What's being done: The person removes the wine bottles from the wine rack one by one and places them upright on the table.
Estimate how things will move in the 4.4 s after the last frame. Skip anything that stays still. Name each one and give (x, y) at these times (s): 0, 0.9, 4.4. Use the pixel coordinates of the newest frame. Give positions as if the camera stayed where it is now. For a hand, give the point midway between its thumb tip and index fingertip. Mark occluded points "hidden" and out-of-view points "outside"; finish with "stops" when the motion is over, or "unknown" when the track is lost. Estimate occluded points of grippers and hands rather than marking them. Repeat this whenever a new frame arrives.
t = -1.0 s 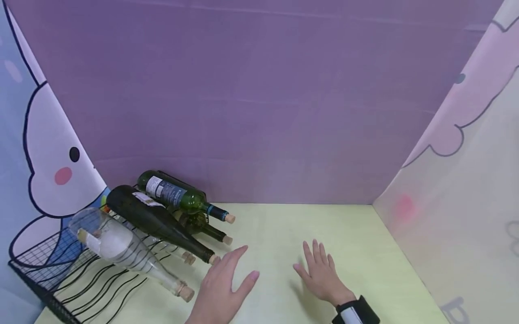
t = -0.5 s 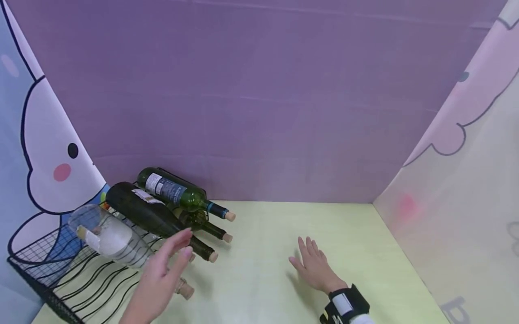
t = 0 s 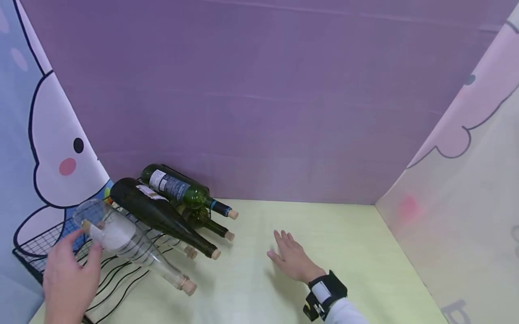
right hand: (270, 237) (248, 220) (166, 259)

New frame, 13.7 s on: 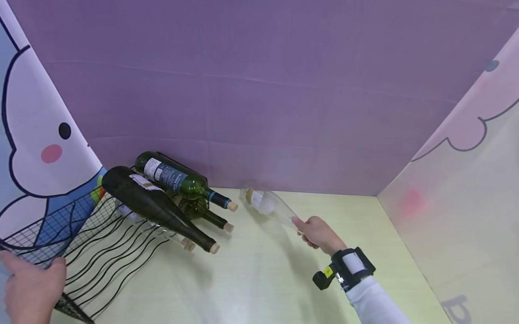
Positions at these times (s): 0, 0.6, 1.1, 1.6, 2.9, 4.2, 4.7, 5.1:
clear glass wine bottle: (273, 206) (274, 205) (276, 203) (279, 197) (282, 196) (273, 197) (277, 196) (284, 195)
right hand: (292, 225) (291, 228) (298, 215) (310, 195) (289, 194) (274, 195) (278, 180) (283, 166)

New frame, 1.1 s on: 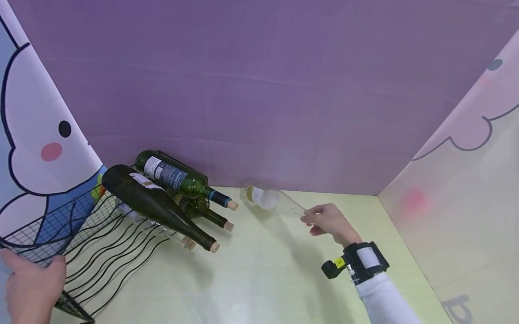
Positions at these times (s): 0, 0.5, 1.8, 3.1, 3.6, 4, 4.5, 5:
clear glass wine bottle: (277, 202) (279, 196) (283, 195) (274, 196) (277, 196) (284, 194) (286, 189) (292, 196)
right hand: (298, 214) (311, 195) (289, 193) (274, 194) (278, 179) (283, 165) (288, 158) (295, 153)

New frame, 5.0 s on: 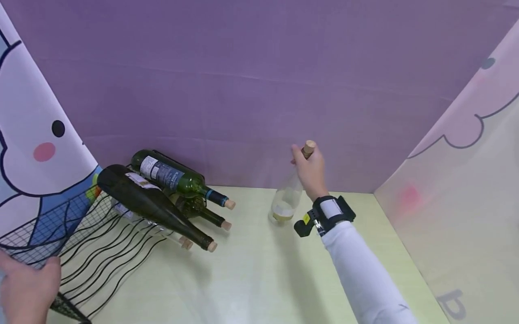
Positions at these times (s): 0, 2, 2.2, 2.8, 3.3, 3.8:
clear glass wine bottle: (289, 194) (295, 201) (296, 200) (309, 198) (321, 197) (340, 200)
right hand: (292, 152) (292, 165) (294, 164) (310, 162) (326, 162) (348, 163)

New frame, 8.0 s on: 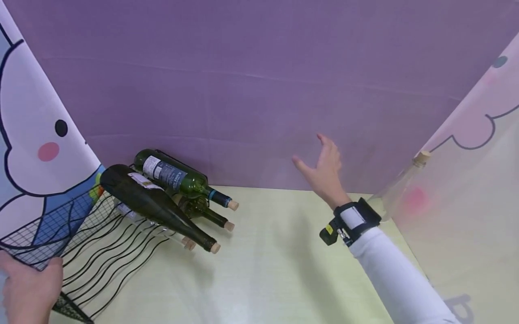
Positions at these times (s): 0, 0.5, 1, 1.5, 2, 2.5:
right hand: (301, 147) (242, 171) (202, 194) (191, 224) (188, 236) (192, 226)

